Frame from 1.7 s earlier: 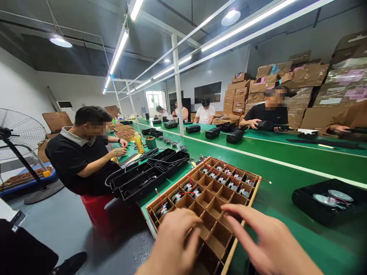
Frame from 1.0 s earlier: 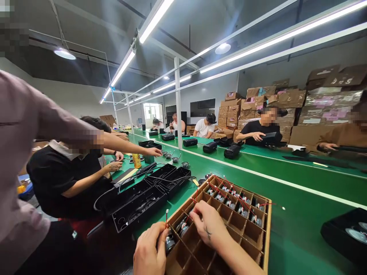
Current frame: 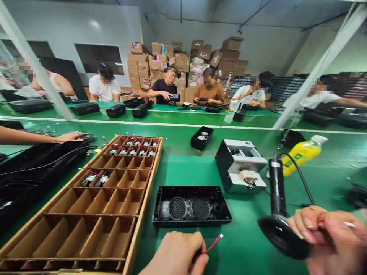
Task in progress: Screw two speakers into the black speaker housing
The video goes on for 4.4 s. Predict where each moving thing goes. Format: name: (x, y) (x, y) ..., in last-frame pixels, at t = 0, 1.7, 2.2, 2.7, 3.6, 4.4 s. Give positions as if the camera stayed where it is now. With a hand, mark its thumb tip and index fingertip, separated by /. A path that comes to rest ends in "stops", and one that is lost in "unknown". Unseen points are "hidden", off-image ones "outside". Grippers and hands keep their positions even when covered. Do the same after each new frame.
round speaker with red wire: hidden (171, 202) (181, 201) stops
round speaker with red wire: hidden (229, 249) (204, 204) stops
left hand: (196, 259)/(199, 260) (161, 210)/(170, 194) (176, 210)/(182, 203) (181, 205)/(180, 211) (181, 208)/(185, 205) (181, 208)/(186, 206)

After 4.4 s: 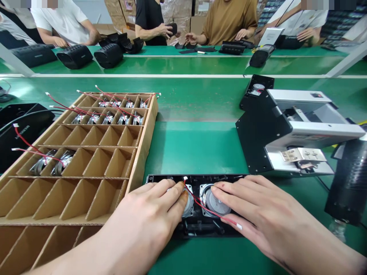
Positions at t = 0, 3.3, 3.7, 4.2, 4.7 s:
round speaker with red wire: (216, 200) (235, 206) stops
black speaker housing: (197, 206) (222, 207) (222, 205) (223, 205) (221, 203)
left hand: (182, 211)/(190, 200) (224, 239)/(242, 210) (223, 232)/(246, 209) (219, 229)/(248, 206) (221, 227)/(246, 206)

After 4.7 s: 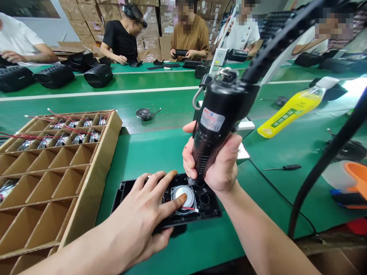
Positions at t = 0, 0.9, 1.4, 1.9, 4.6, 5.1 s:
black electric screwdriver: (213, 126) (342, 83) (248, 118) (172, 146) (322, 108) (247, 93)
black speaker housing: (167, 201) (167, 202) (169, 206) (168, 209) (182, 204) (181, 204)
left hand: (168, 222)/(188, 198) (145, 222)/(177, 200) (146, 237)/(177, 205) (153, 239)/(177, 202) (152, 229)/(169, 202) (151, 229)/(170, 203)

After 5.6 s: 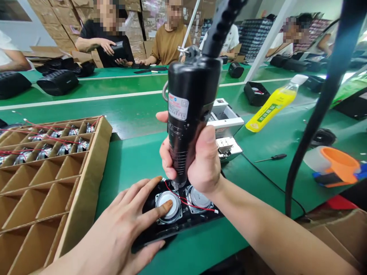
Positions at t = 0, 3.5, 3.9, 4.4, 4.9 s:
black electric screwdriver: (186, 118) hidden (125, 137) (121, 142) (117, 151)
black speaker housing: (181, 208) (179, 210) (174, 211) stops
left hand: (156, 231)/(174, 206) (140, 254)/(165, 211) (145, 255)/(166, 208) (142, 257)/(164, 210) (142, 254)/(164, 210)

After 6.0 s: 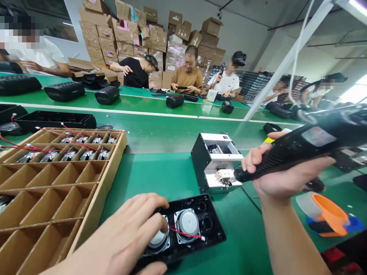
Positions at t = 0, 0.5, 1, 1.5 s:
black electric screwdriver: (298, 145) (307, 167) (285, 213) (266, 202)
left hand: (164, 262)/(167, 239) outside/(197, 249) (188, 266)/(188, 255) (191, 267)/(192, 246)
right hand: (343, 152)/(271, 137) outside/(290, 135) (363, 220)/(271, 182) (331, 226)/(242, 181)

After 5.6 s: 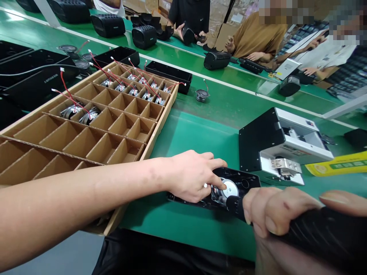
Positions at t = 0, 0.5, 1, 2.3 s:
black electric screwdriver: hidden (321, 230) outside outside
left hand: (209, 188)/(225, 191) (208, 188)/(225, 191) (221, 187)/(226, 193) (186, 210)/(211, 187)

